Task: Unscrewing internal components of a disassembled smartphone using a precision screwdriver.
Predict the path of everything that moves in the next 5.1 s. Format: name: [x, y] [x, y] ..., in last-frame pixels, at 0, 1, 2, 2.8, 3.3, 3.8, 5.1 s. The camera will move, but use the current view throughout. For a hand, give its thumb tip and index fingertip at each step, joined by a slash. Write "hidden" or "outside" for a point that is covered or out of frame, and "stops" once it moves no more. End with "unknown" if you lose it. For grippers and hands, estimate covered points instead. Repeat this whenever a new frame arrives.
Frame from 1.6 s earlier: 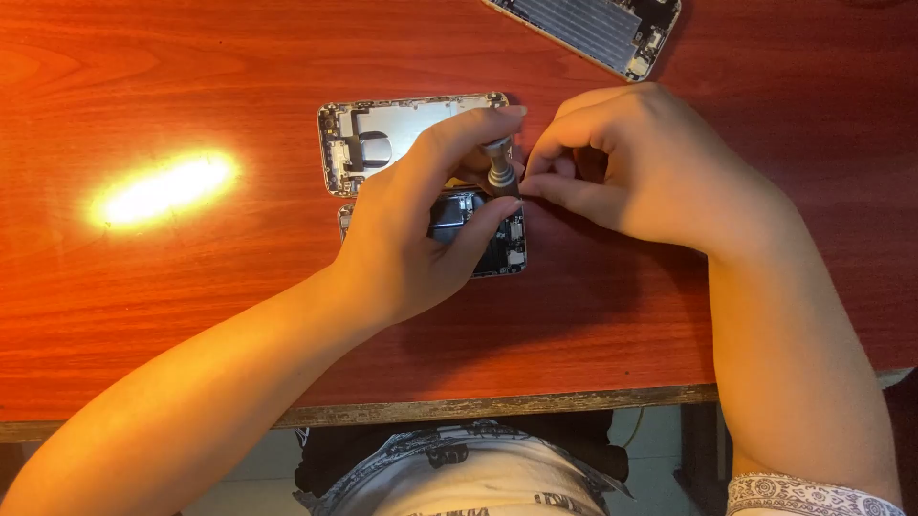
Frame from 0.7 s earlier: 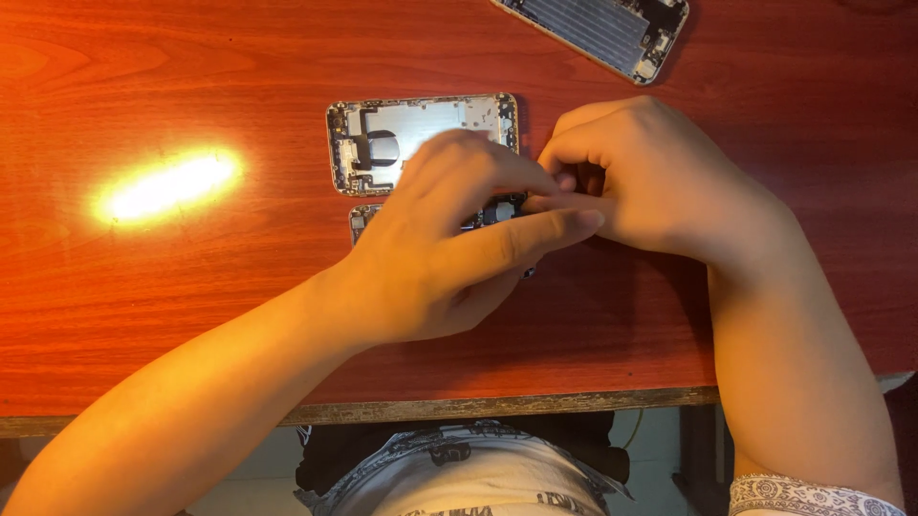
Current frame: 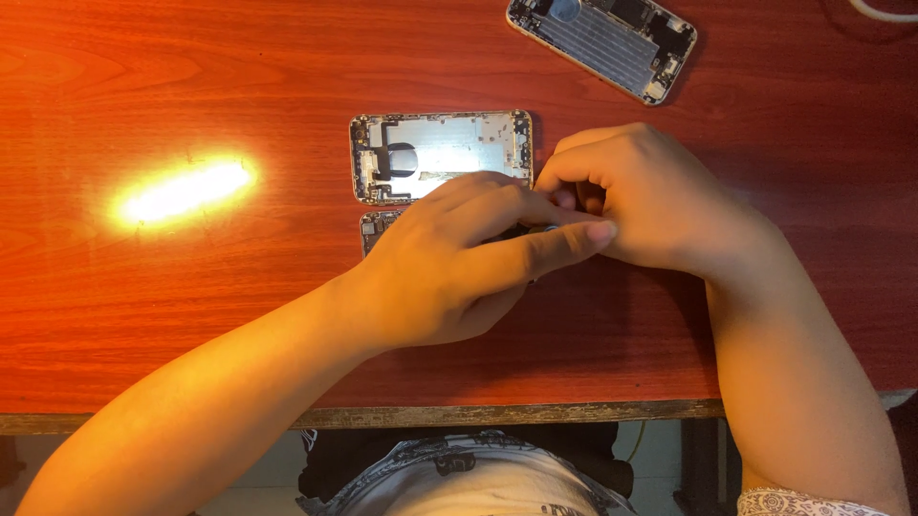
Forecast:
silver precision screwdriver: hidden hidden [540, 214] [539, 209] [539, 207] [541, 209] [485, 156]
left hand: [532, 227]/[599, 234] [529, 222]/[583, 198] [529, 224]/[567, 176] [520, 225]/[564, 171] [523, 225]/[564, 174] [527, 226]/[568, 175] [500, 183]/[467, 97]
right hand: [577, 220]/[558, 222] [531, 203]/[553, 222] [553, 207]/[592, 213] [560, 209]/[589, 208] [561, 209]/[586, 213] [562, 209]/[591, 210] [524, 208]/[533, 204]

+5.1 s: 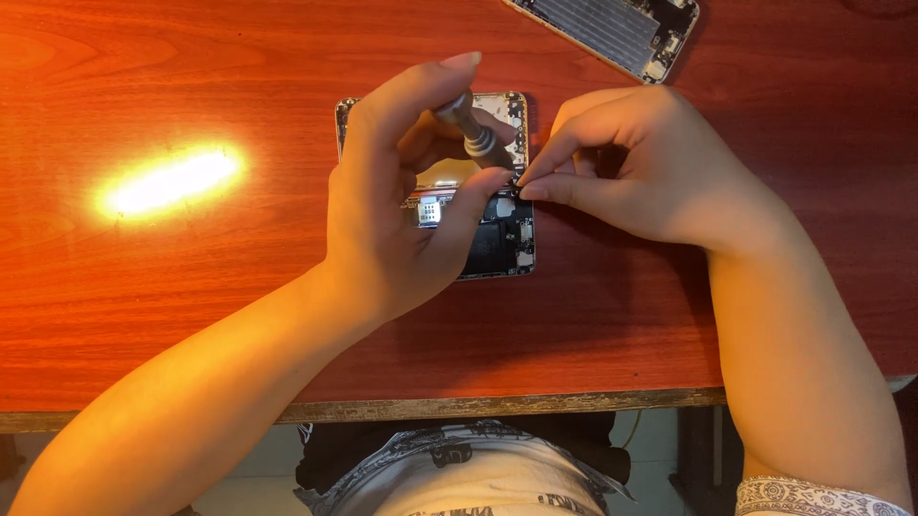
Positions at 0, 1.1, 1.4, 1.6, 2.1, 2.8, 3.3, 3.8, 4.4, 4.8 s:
silver precision screwdriver: [480, 140] [478, 141] [474, 136] [474, 134] [457, 133] [532, 207] [534, 217] [525, 206] [514, 192] [529, 205]
left hand: [496, 169]/[461, 77] [497, 173]/[455, 84] [499, 172]/[445, 74] [500, 168]/[443, 71] [492, 166]/[420, 60] [532, 227]/[558, 171] [526, 229]/[561, 171] [478, 246]/[594, 247] [516, 216]/[521, 151] [530, 226]/[550, 165]
right hand: [522, 195]/[530, 192] [522, 185]/[522, 185] [520, 187]/[519, 184] [517, 188]/[516, 182] [524, 170]/[532, 173] [554, 196]/[590, 202] [553, 194]/[588, 203] [560, 212]/[567, 222] [534, 203]/[548, 214] [555, 199]/[585, 209]

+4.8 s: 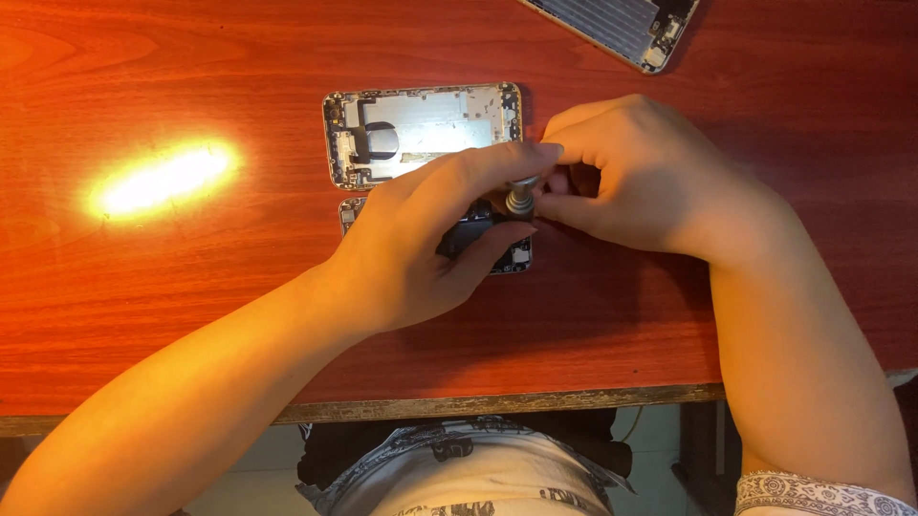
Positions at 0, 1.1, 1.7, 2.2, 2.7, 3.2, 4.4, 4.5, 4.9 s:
silver precision screwdriver: [519, 199] [473, 154] [468, 152] [511, 214] [519, 225] hidden [468, 153] [465, 152] [460, 151]
left hand: [522, 221]/[540, 158] [488, 182]/[457, 91] [483, 183]/[435, 93] [515, 235]/[535, 176] [520, 241]/[542, 189] [482, 252]/[583, 268] [489, 188]/[446, 82] [483, 187]/[439, 82] [484, 187]/[430, 87]
right hand: [549, 191]/[580, 201] [520, 211]/[531, 209] [517, 204]/[525, 206] [529, 200]/[548, 210] [539, 195]/[550, 214] [547, 207]/[548, 218] [510, 219]/[516, 212] [507, 214]/[512, 208] [506, 209]/[515, 205]

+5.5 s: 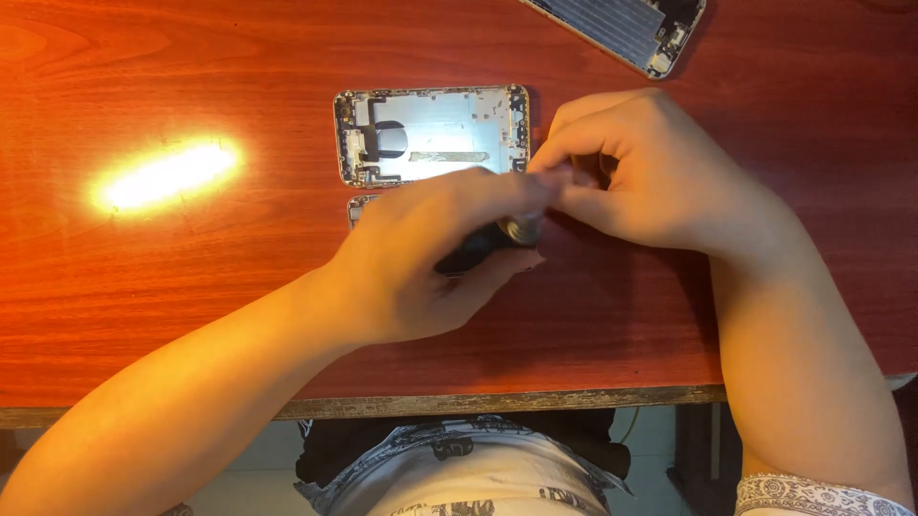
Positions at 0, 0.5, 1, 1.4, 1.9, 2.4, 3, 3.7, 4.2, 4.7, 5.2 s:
silver precision screwdriver: [522, 228] [532, 233] [519, 216] [508, 201] [493, 182] [472, 153] [332, 19] outside outside [388, 37] [422, 74]
left hand: [532, 250]/[546, 189] [535, 253]/[562, 200] [487, 270]/[582, 296] [521, 250]/[597, 281] [501, 211]/[481, 116] [487, 188]/[438, 97] [339, 24]/outside outside outside [415, 69]/[363, 1] [443, 105]/outside
right hand: [529, 186]/[535, 208] [529, 197]/[548, 211] [560, 206]/[539, 213] [564, 208]/[538, 211] [530, 198]/[532, 201] [517, 203]/[522, 199] [517, 130]/[515, 135] [434, 139]/[442, 132] [485, 75]/[489, 80] [457, 121]/[492, 114] [447, 146]/[472, 136]

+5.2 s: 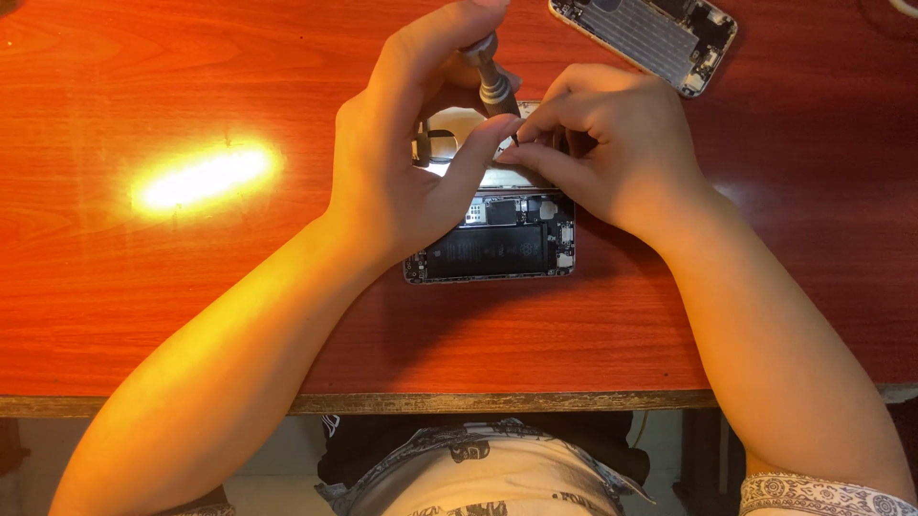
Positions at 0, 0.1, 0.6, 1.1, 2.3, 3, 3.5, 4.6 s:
silver precision screwdriver: [495, 87] [496, 87] [467, 60] [469, 61] [473, 62] [472, 64] [476, 68] [464, 56]
left hand: [506, 116]/[487, 13] [509, 117]/[487, 13] [480, 91]/[460, 10] [478, 92]/[461, 6] [494, 90]/[435, 2] [498, 98]/[438, 11] [499, 99]/outside [488, 90]/outside
right hand: [495, 155]/[519, 146] [496, 157]/[517, 145] [495, 149]/[505, 136] [501, 136]/[527, 120] [502, 140]/[517, 131] [502, 136]/[524, 136] [504, 140]/[518, 136] [511, 151]/[522, 122]

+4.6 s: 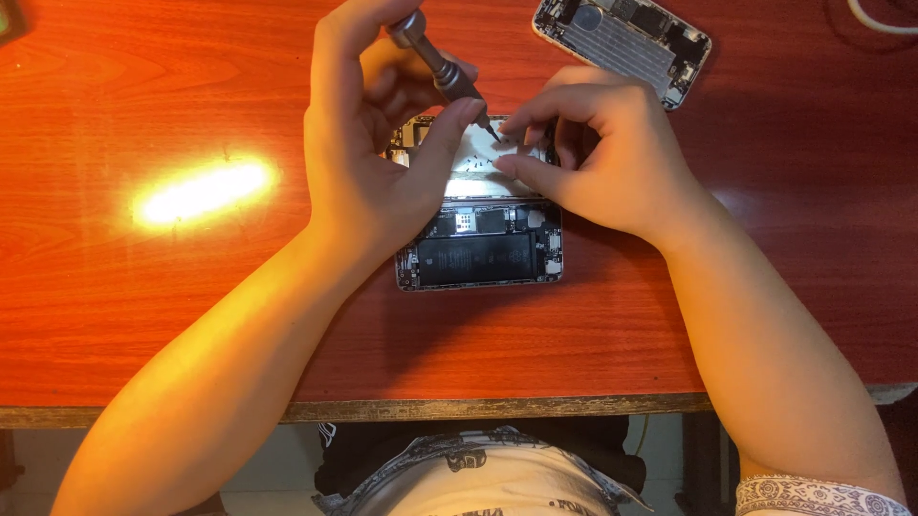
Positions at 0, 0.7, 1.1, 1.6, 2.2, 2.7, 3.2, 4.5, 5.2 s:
silver precision screwdriver: [449, 76] [460, 87] [463, 90] [451, 84] [562, 194] [565, 192] hidden hidden hidden
left hand: [473, 106]/[416, 22] [481, 116]/[433, 22] [484, 118]/[437, 22] [474, 117]/[406, 28] [564, 217]/[580, 156] [564, 215]/[580, 150] [584, 218]/[613, 203] [570, 206]/[628, 237] [627, 230]/[636, 255]
right hand: [498, 164]/[508, 136] [492, 152]/[504, 147] [492, 153]/[504, 152] [525, 155]/[524, 98] [576, 199]/[602, 212] [573, 202]/[604, 218] [575, 202]/[616, 213] [594, 201]/[636, 209] [588, 208]/[609, 216]

